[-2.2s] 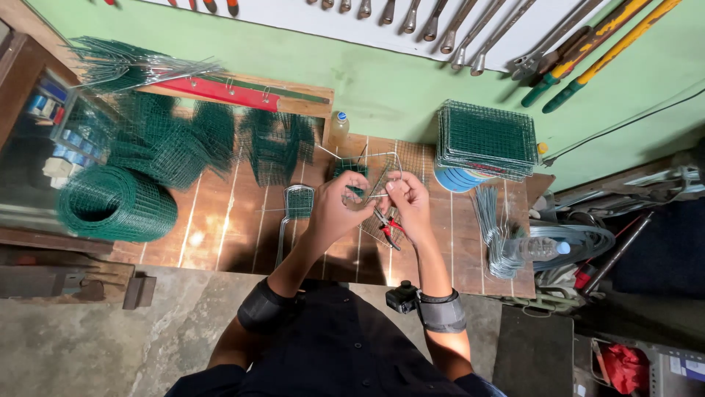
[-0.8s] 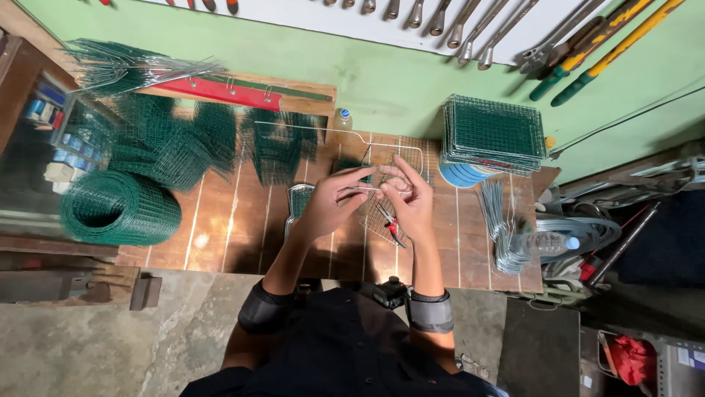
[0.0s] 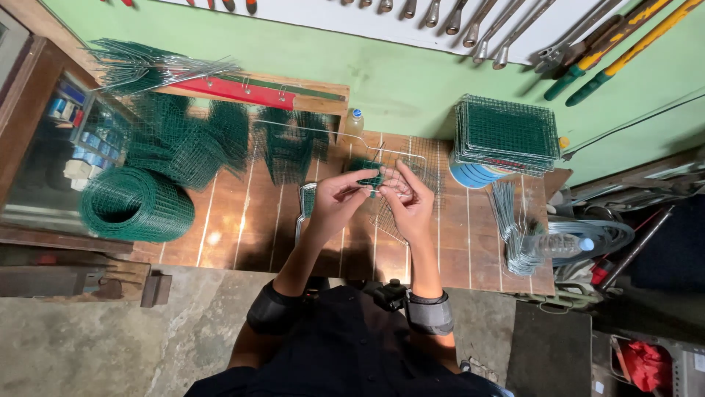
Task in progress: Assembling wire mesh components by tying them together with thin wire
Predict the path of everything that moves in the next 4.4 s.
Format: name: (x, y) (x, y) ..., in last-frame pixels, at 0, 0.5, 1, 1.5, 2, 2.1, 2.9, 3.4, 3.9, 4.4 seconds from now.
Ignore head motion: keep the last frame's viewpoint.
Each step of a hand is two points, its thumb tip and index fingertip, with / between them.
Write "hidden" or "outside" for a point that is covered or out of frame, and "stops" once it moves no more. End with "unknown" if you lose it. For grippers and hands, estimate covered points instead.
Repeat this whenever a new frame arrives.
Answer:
bent wire frame with green mesh panel: (388, 170) (386, 169) (383, 170) (380, 170) (373, 171) (372, 168) (379, 162) (396, 159) (402, 158) (404, 165)
left hand: (368, 190)/(375, 173) (369, 197)/(375, 171) (368, 201)/(371, 173) (368, 195)/(369, 174) (360, 190)/(360, 179) (359, 189)/(358, 175) (360, 181)/(336, 143) (373, 176)/(306, 153) (389, 187)/(393, 166) (394, 181)/(394, 169)
right hand: (383, 188)/(397, 159) (383, 187)/(397, 157) (380, 189)/(395, 159) (377, 190)/(391, 161) (373, 191)/(384, 162) (382, 189)/(397, 158) (381, 195)/(386, 182) (402, 186)/(403, 180) (410, 188)/(434, 156) (409, 189)/(425, 161)

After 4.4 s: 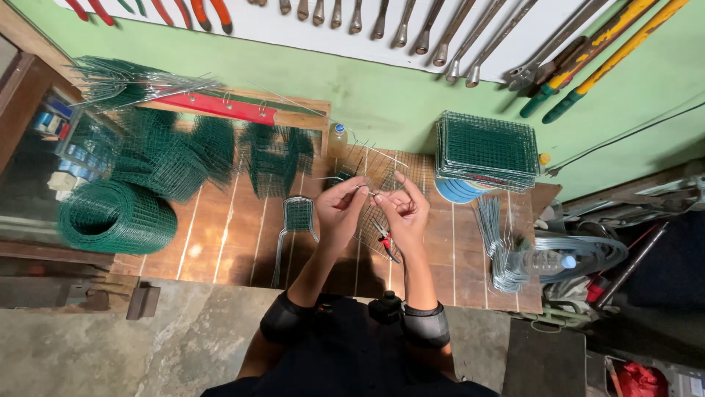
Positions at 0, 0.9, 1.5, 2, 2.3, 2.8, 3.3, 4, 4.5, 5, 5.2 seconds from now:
bent wire frame with green mesh panel: (374, 174) (374, 169) (371, 169) (374, 170) (373, 176) (380, 208) (378, 178) stops
left hand: (364, 190)/(364, 179) (373, 196)/(373, 172) (369, 191)/(364, 170) (372, 192)/(367, 171) (368, 193)/(369, 174) (359, 202)/(359, 187) (371, 207)/(371, 186) (370, 203)/(373, 183) (368, 195)/(371, 183) stops
right hand: (380, 198)/(396, 171) (387, 191)/(409, 162) (382, 194)/(391, 171) (381, 195)/(387, 176) (394, 188)/(398, 170) (403, 192)/(405, 170) (402, 192)/(406, 174) (404, 191)/(410, 174) (399, 193)/(406, 179) stops

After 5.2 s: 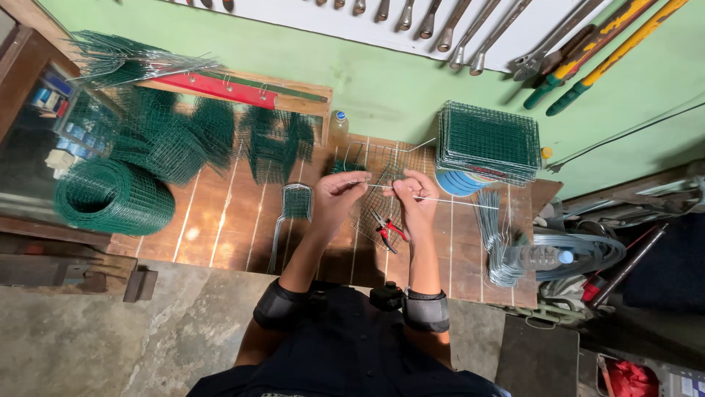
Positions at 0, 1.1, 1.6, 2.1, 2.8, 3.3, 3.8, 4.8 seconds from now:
bent wire frame with green mesh panel: (374, 165) (374, 163) (373, 164) (372, 162) (364, 162) (359, 164) stops
left hand: (364, 186)/(367, 174) (370, 183)/(369, 169) (368, 184)/(366, 172) (378, 190)/(377, 169) (370, 188)/(365, 170) (366, 186)/(363, 169) stops
right hand: (398, 184)/(404, 169) (398, 184)/(407, 170) (396, 184)/(404, 171) (397, 183)/(404, 170) (385, 185)/(392, 171) (380, 186)/(386, 172) (379, 188)/(385, 175) (375, 193)/(400, 169)

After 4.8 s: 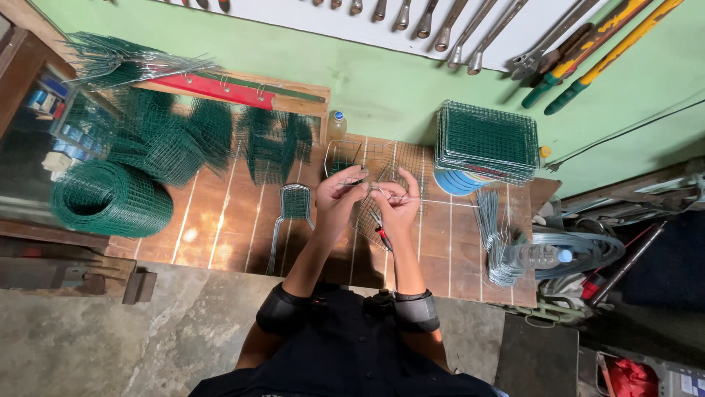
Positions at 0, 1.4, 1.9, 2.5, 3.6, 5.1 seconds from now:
bent wire frame with green mesh panel: (355, 164) (366, 165) (367, 165) (341, 162) (322, 159) (283, 183)
left hand: (362, 186)/(360, 167) (376, 188)/(369, 165) (356, 184)/(341, 156) (329, 179)/(311, 153) (314, 183)/(307, 158) (275, 213)/(273, 205)
right hand: (373, 192)/(399, 167) (392, 185)/(410, 166) (400, 181)/(410, 169) (418, 182)/(434, 168) (341, 178)/(340, 174) (302, 206)/(304, 200)

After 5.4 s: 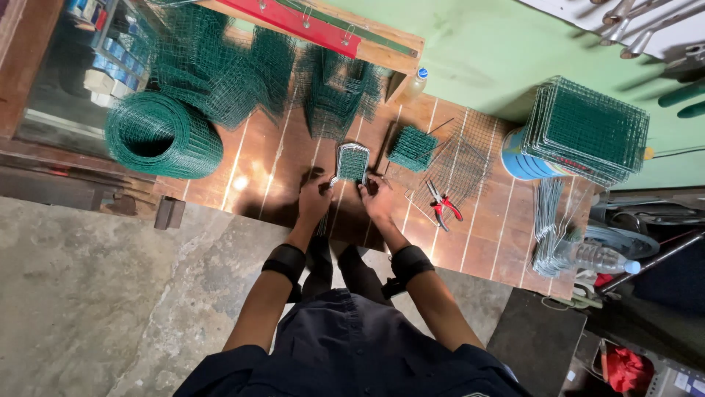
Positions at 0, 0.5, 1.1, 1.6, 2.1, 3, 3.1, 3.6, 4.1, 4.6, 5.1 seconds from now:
bent wire frame with green mesh panel: (352, 163) (337, 146) stops
bent silver wire frame: hidden hidden hidden hidden hidden hidden hidden (565, 271) (573, 277) (588, 287) (605, 299)
left hand: (330, 189)/(330, 178) (343, 197)/(342, 183) (452, 236)/(449, 216) (566, 257)/(568, 236) (562, 259)/(567, 242) (575, 288)/(570, 266) (570, 279)/(563, 257) (576, 268)/(572, 260) (583, 272)/(567, 251) (592, 281)/(581, 267) (613, 301)/(615, 279)
right hand: (360, 186)/(368, 175) (413, 209)/(417, 200) (546, 249)/(554, 234) (638, 276)/(655, 260) (643, 281)/(652, 269) (583, 273)/(589, 268) (585, 273)/(586, 270) (579, 267)/(575, 267) (597, 281)/(594, 270) (619, 297)/(614, 281) (622, 309)/(624, 288)

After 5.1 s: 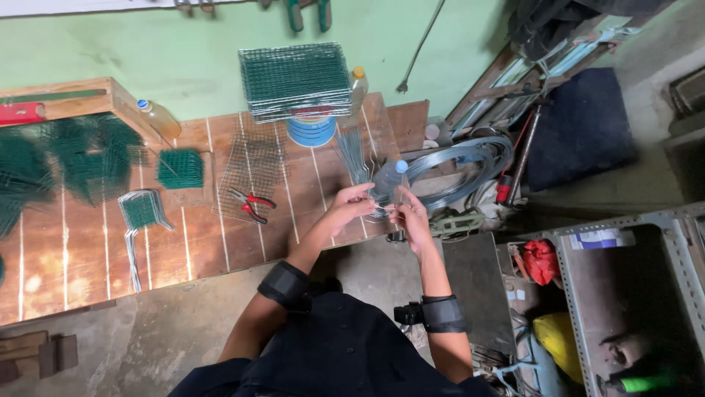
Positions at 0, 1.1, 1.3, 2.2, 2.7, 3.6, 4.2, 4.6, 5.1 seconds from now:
bent silver wire frame: (380, 206) (254, 201) (196, 194) (65, 178) (75, 174) (58, 155) (70, 160) (99, 152) (117, 155)
small green mesh square: hidden hidden hidden (152, 158) (143, 152) (119, 132) (86, 134) (122, 148) (136, 141)
left hand: (373, 204)/(375, 185) (232, 201)/(235, 183) (167, 194)/(166, 176) (38, 181)/(37, 163) (45, 176)/(46, 158) (32, 160)/(27, 140) (37, 153)/(37, 133) (59, 144)/(60, 122) (72, 140)/(78, 120)
right hand: (399, 206)/(397, 188) (272, 197)/(267, 190) (228, 191)/(222, 186) (159, 178)/(161, 134) (151, 167)/(148, 121) (121, 120)/(117, 115) (84, 131)/(84, 105) (120, 115)/(128, 107) (139, 118)/(149, 114)

